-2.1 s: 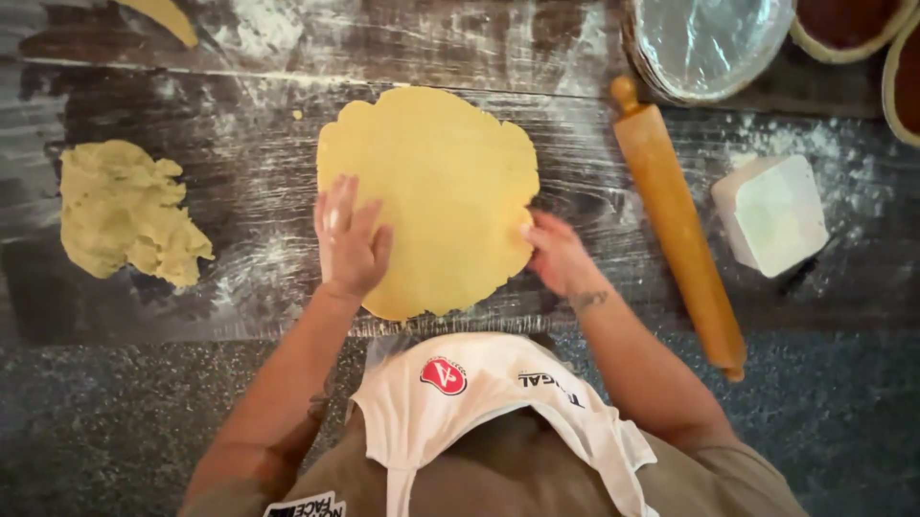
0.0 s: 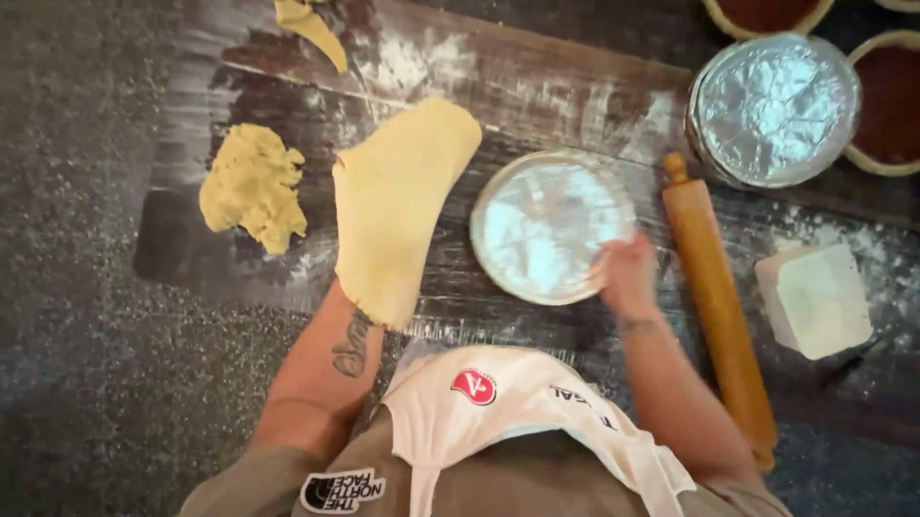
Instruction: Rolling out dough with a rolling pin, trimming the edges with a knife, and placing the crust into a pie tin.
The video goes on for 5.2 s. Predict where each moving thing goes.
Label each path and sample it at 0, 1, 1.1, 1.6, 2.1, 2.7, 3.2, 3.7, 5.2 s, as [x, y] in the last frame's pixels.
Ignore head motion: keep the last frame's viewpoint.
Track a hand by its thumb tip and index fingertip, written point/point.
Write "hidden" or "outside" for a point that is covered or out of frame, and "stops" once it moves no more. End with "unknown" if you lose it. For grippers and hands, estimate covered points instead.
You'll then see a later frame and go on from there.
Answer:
rolled dough sheet (pie crust): [398, 208] [506, 246] [506, 238] [513, 239] [519, 222] [520, 225] [511, 230] [499, 207] [499, 230]
left hand: [538, 209]/[526, 157] [456, 194]/[452, 187] [441, 191]/[450, 184] [436, 139]/[468, 153] [459, 133]/[490, 144] [461, 182]/[472, 163] [436, 152]/[463, 159] [420, 134]/[461, 155] [418, 136]/[464, 153]
right hand: [613, 245]/[619, 233] [464, 244]/[486, 200] [455, 245]/[472, 202] [459, 252]/[461, 211] [470, 246]/[475, 198] [471, 237]/[496, 192] [470, 249]/[479, 205] [474, 231]/[480, 182] [461, 250]/[465, 206]

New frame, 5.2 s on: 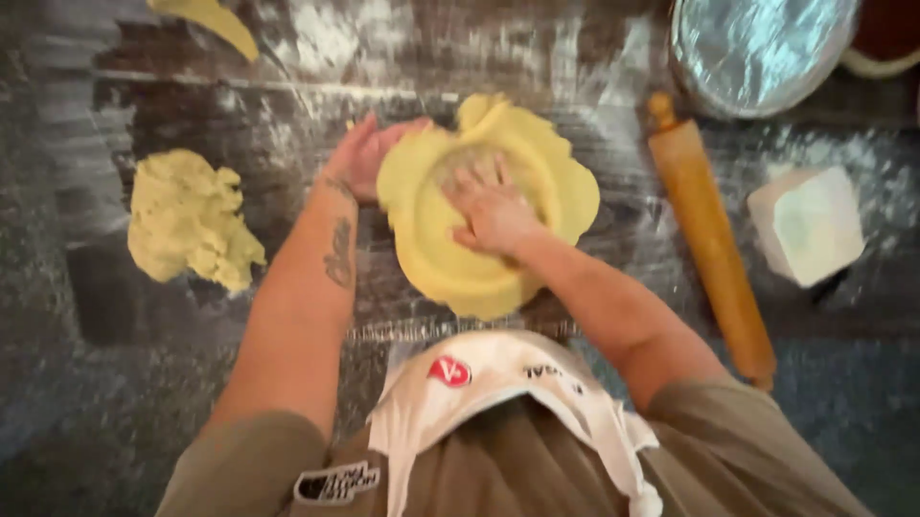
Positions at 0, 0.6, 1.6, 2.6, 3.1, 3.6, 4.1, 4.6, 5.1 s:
rolled dough sheet (pie crust): [486, 208] [493, 214] [479, 209] [464, 178] [450, 182] [456, 182] [455, 176] [454, 184] [449, 185]
black-handled knife: [829, 286] [829, 286] [829, 286] [829, 286] [829, 286] outside [630, 318] [491, 290] [416, 275]
left hand: [374, 119]/[430, 126] [444, 112]/[445, 115] [394, 174]/[397, 164] [384, 197]/[372, 197] [379, 191]/[361, 201] [377, 224]/[384, 218] [397, 231]/[395, 220] [393, 238]/[396, 232] [391, 241]/[398, 236]
right hand: [449, 237]/[444, 187] [452, 231]/[461, 178] [450, 250]/[438, 187] [499, 223]/[502, 180] [829, 285]/[838, 292] [892, 345]/[904, 334] [638, 334]/[647, 321] [501, 294]/[501, 284] [421, 275]/[420, 268]

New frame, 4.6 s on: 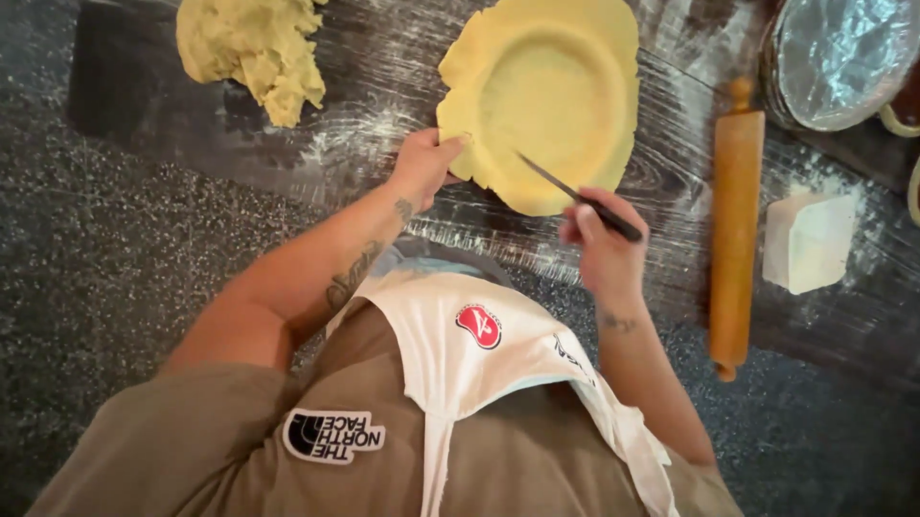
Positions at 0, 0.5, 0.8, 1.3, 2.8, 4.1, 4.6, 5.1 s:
black-handled knife: [578, 197] [504, 163] [497, 163] [510, 173] [535, 199] [566, 200] [584, 205] [617, 196]
left hand: [463, 135]/[458, 135] [459, 139]/[460, 140] [458, 141]/[460, 142] [457, 142]/[456, 144] [492, 191]/[484, 194] [571, 169]/[584, 101] stops
right hand: [580, 207]/[583, 197] [504, 169]/[505, 161] [491, 168]/[492, 158] [505, 181]/[506, 171] [529, 210]/[527, 198] [557, 204]/[552, 200] [572, 206]/[566, 203] [606, 200]/[600, 195]

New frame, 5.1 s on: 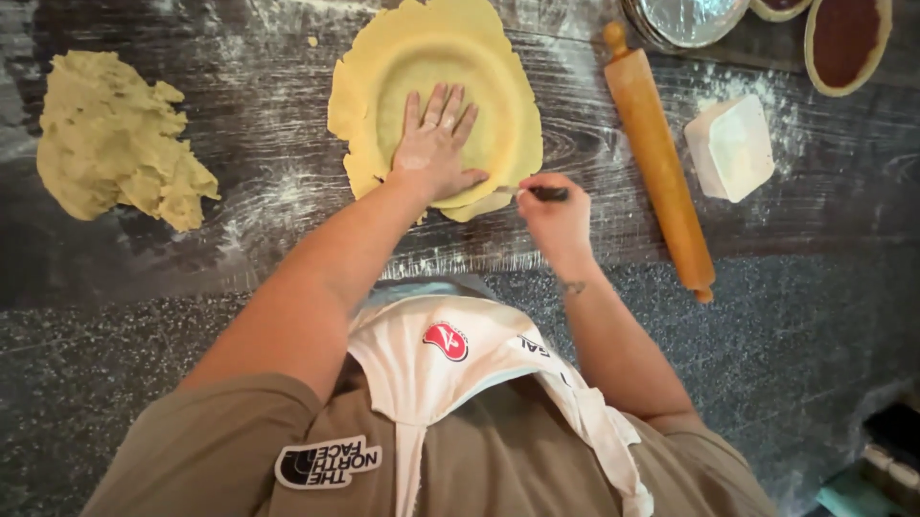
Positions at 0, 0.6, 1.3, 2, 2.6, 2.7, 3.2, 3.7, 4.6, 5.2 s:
rolled dough sheet (pie crust): [437, 109] [440, 105] [437, 106] [426, 124] [419, 146] [418, 152] [415, 153] [418, 156] stops
black-handled knife: [532, 191] [552, 150] [553, 113] [520, 68] [483, 64] [479, 68] [456, 57] [467, 50] [405, 68] [386, 116]
left hand: [489, 175]/[475, 106] [487, 178]/[472, 111] [486, 178]/[474, 109] [463, 198]/[470, 130] [462, 162]/[431, 94] [457, 170]/[434, 96] [448, 180]/[439, 105] [447, 146]/[409, 82] [460, 179]/[436, 119] [459, 179]/[432, 126]
right hand: [526, 196]/[520, 192] [544, 162]/[536, 156] [546, 124]/[540, 122] [514, 81]/[505, 84] [488, 83]/[480, 88] [480, 83]/[474, 88] [461, 71]/[450, 75] [458, 53]/[454, 56] [409, 74]/[401, 76] [379, 121]/[375, 121]

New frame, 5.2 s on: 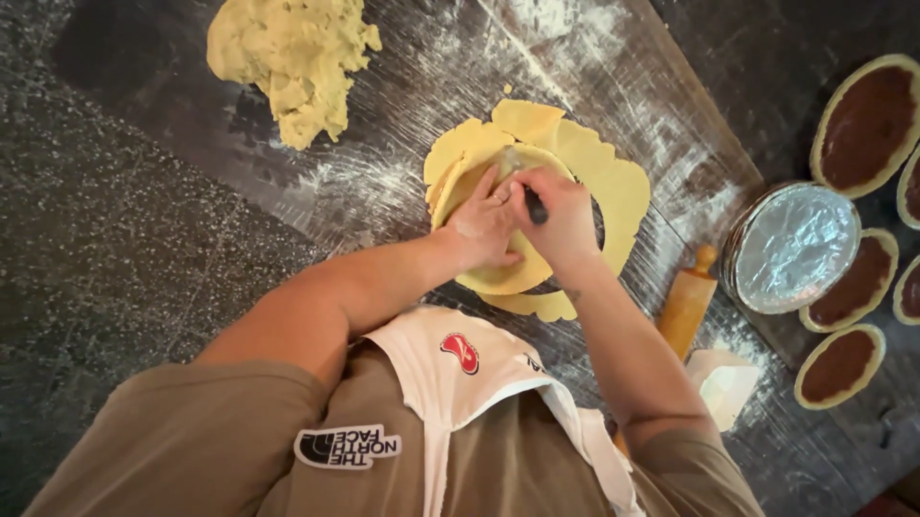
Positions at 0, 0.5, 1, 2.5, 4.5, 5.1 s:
rolled dough sheet (pie crust): [503, 218] [510, 214] [506, 221] [501, 232] [825, 438] hidden
black-handled knife: [528, 194] [499, 200] [511, 209] [610, 149] stops
left hand: [520, 260]/[531, 202] [483, 241]/[489, 196] [522, 245]/[543, 184] [444, 218]/[455, 198] [319, 281]/[291, 253] [272, 176]/[260, 142]
right hand: [513, 186]/[509, 183] [484, 201]/[484, 195] [497, 200]/[496, 194] [590, 229]/[527, 214] [748, 459]/[751, 447] [518, 291]/[524, 266]

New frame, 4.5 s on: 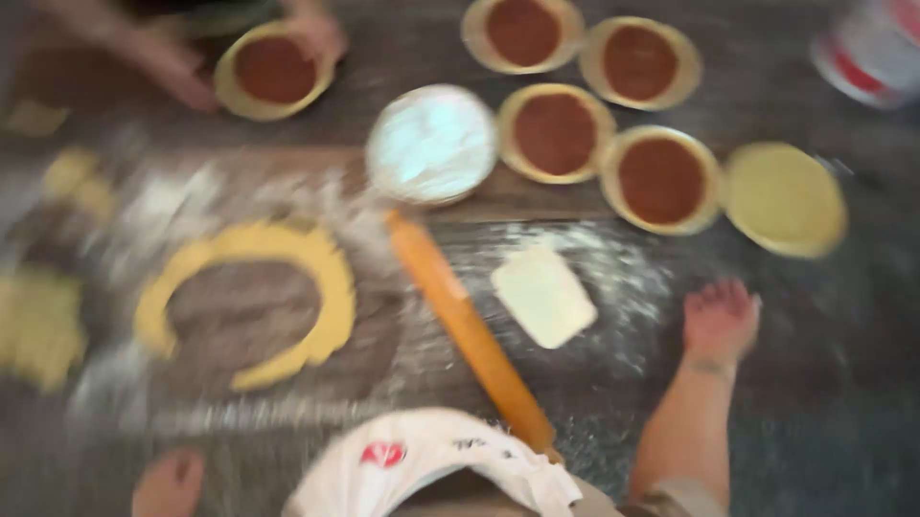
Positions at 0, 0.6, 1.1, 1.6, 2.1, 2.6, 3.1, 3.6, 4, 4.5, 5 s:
black-handled knife: [308, 223] [308, 223] [308, 223] [308, 223] [308, 223] [393, 218] [409, 236] stops
large lump of dough: [36, 327] [36, 327] [48, 355] [56, 343] [86, 335] [70, 347] stops
ring of dough trimmings: [295, 244] [295, 244] [295, 244] [295, 244] [295, 244] [295, 244] [299, 294] [153, 329] [197, 308] [208, 306] [219, 306]
small chunk of dough: hidden hidden hidden [89, 375] [176, 337] [188, 328] [264, 331] [152, 344] [170, 317] [198, 318] [200, 313]
left hand: [194, 462]/[183, 458] [109, 419]/[90, 406] [47, 377]/[46, 354] [49, 365]/[46, 350] [74, 363]/[60, 352] [176, 317]/[157, 286] [270, 320]/[268, 282] [120, 345]/[125, 309] [217, 322]/[196, 291] [201, 339]/[179, 316] [227, 323]/[213, 287]
right hand: [760, 293]/[739, 280] [241, 359]/[241, 341] [97, 415]/[60, 359] [91, 373]/[70, 360] [183, 337]/[180, 313] [410, 235]/[407, 225] [317, 314]/[328, 303] [166, 353]/[187, 322] [229, 311]/[238, 289] [210, 313]/[231, 303] [310, 220]/[309, 218]

